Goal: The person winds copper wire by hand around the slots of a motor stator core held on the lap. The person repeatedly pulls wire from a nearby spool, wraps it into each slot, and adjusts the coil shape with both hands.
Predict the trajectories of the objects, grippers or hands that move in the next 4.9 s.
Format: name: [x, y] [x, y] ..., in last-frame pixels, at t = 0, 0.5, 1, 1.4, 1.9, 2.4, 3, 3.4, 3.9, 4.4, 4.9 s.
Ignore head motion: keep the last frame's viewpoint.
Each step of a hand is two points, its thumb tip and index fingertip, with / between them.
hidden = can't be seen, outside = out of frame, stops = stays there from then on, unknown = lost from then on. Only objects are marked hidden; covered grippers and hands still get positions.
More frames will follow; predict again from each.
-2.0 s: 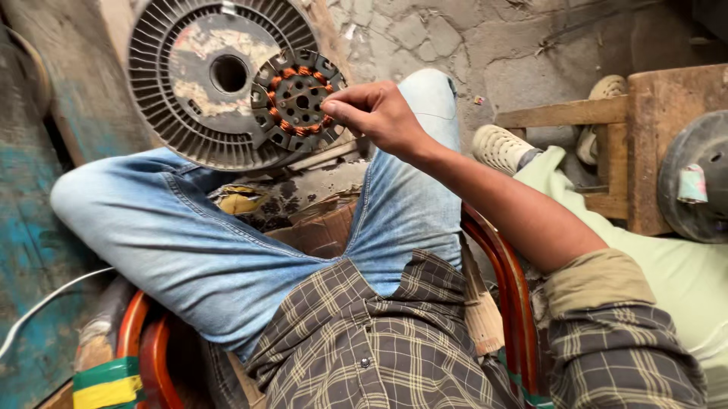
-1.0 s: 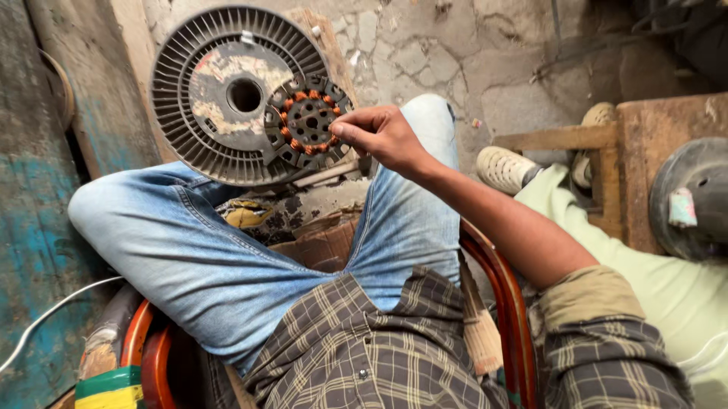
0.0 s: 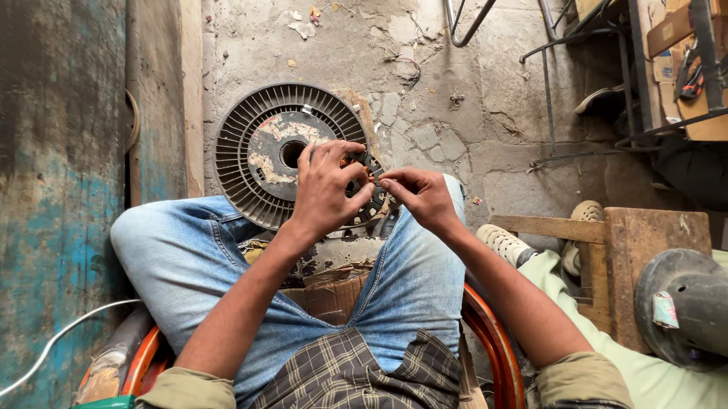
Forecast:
round motor stator with copper coils: [350, 187] [346, 185] [345, 184] [343, 185] [338, 184] [337, 184] [340, 179] stops
thin copper wire strand: [377, 181] [383, 187] [375, 198] [369, 205] [366, 187] [372, 181] [369, 200] [371, 203] [371, 207] [375, 195] [372, 204]
left hand: [370, 189]/[359, 185] [366, 184]/[353, 184] [365, 181]/[352, 180] [361, 182]/[349, 176] [360, 181]/[349, 174] [364, 186]/[349, 177] [358, 180]/[349, 174] stops
right hand: [386, 186]/[382, 181] [393, 189]/[392, 190] [371, 198]/[363, 201] [372, 211]/[367, 214] [374, 190]/[369, 193] [382, 182]/[377, 181] [366, 201]/[363, 208] [379, 204]/[378, 204] [382, 210]/[378, 205] [386, 201]/[380, 193] [384, 204]/[381, 202]

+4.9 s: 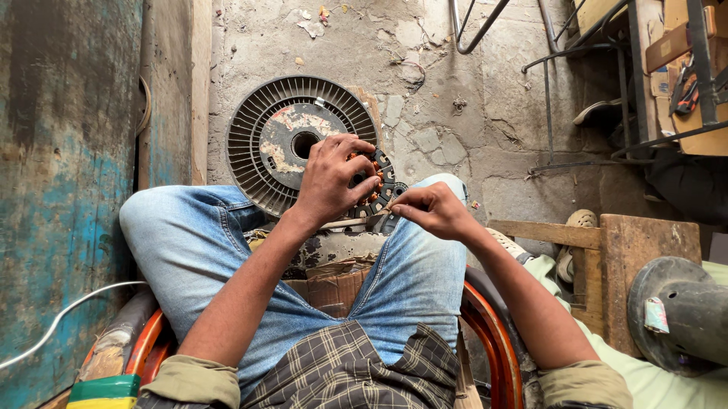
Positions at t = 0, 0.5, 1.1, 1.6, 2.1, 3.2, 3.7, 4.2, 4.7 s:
thin copper wire strand: [386, 209] [387, 192] [384, 176] [389, 189] [392, 195] [393, 185] [386, 179] [385, 190] [379, 201]
left hand: [376, 182]/[366, 175] [378, 185]/[372, 175] [385, 184]/[373, 173] [384, 184]/[377, 178] [382, 185]/[384, 174] [357, 226]/[379, 194] [377, 224]/[390, 182] [372, 220]/[387, 189] [376, 220]/[392, 169]
right hand: [398, 210]/[394, 207] [395, 194]/[390, 193] [392, 178]/[390, 175] [391, 192]/[388, 198] [400, 197]/[397, 200] [400, 188]/[400, 184] [393, 181]/[393, 179] [394, 191]/[388, 192] [380, 202]/[377, 210]

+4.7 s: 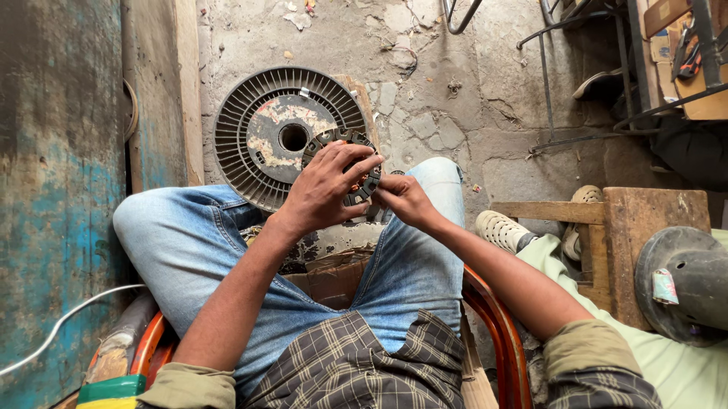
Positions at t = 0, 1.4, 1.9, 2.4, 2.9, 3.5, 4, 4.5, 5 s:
thin copper wire strand: [374, 190] [401, 159] [421, 133] [432, 102] [375, 165] [378, 175] [376, 184] [370, 195] [376, 185]
left hand: [370, 209]/[382, 155] [368, 211]/[378, 173] [363, 211]/[378, 177] [365, 210]/[379, 177] [365, 212]/[377, 179] [365, 213]/[373, 179] [368, 210]/[368, 164] stops
right hand: [375, 191]/[373, 199] [417, 148]/[413, 146] [468, 90]/[460, 86] [489, 39]/[497, 43] [385, 173]/[381, 164] [387, 177]/[385, 179] [377, 179]/[372, 186] [375, 196]/[378, 209] [387, 183]/[381, 185]

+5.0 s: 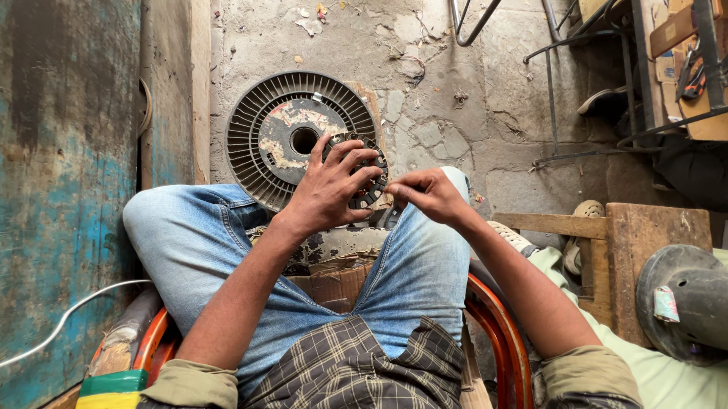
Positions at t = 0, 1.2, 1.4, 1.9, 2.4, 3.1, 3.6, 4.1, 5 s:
thin copper wire strand: [382, 191] [378, 205] [383, 190] [381, 186] [376, 203] [375, 176] [385, 172] [387, 183] [379, 201]
left hand: [371, 217]/[379, 171] [373, 215]/[380, 181] [373, 213]/[379, 183] [377, 212]/[378, 165] [368, 214]/[350, 129] [371, 217]/[358, 129] [381, 207]/[374, 164] [383, 207]/[383, 183] [377, 212]/[376, 170]
right hand: [394, 189]/[388, 191] [386, 211]/[386, 209] [387, 201]/[384, 193] [381, 187]/[373, 187] [380, 207]/[380, 211] [381, 178]/[381, 174] [388, 172]/[395, 169] [395, 185]/[393, 181] [384, 204]/[382, 211]

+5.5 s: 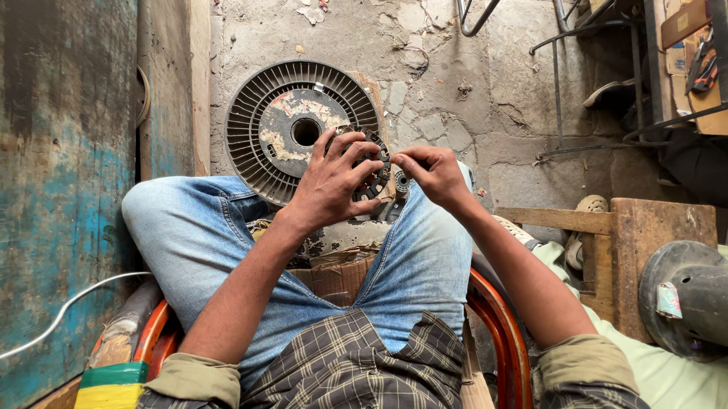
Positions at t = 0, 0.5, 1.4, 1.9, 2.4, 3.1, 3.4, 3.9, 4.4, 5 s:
thin copper wire strand: [389, 160] [392, 164] [379, 192] [383, 190] [379, 191] [380, 195] [383, 181] [385, 162] [391, 175] [396, 173]
right hand: [398, 161]/[393, 159] [399, 167]/[397, 162] [382, 194]/[382, 199] [391, 196]/[387, 195] [382, 192]/[377, 190] [388, 201]/[386, 201] [391, 187]/[386, 185] [393, 164]/[388, 159] [399, 175]/[395, 171] [394, 186]/[403, 199]

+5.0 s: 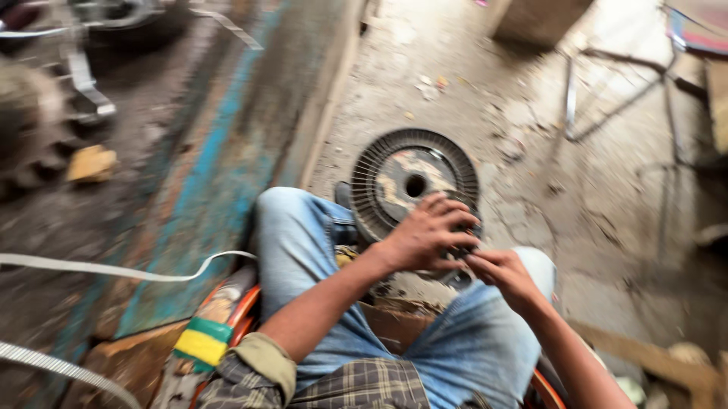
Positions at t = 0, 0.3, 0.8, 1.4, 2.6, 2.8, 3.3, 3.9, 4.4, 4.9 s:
thin copper wire strand: [479, 249] [481, 248] [482, 233] [483, 238] [489, 239] [491, 242] [472, 246] [460, 256] [467, 244] [476, 249]
left hand: [461, 268]/[474, 242] [467, 267]/[478, 243] [466, 267]/[479, 243] [458, 269]/[479, 249] [483, 240]/[472, 233] [482, 238]/[468, 232] [474, 243]/[466, 238] [472, 242]/[465, 236] [467, 253]/[467, 244] [463, 250]/[463, 245]
right hand: [473, 260]/[478, 276] [493, 255]/[484, 252] [491, 235]/[486, 230] [489, 239]/[489, 232] [497, 243]/[496, 235] [497, 243]/[495, 236] [474, 250]/[468, 247] [452, 253]/[455, 261] [469, 248]/[463, 243] [484, 253]/[478, 250]

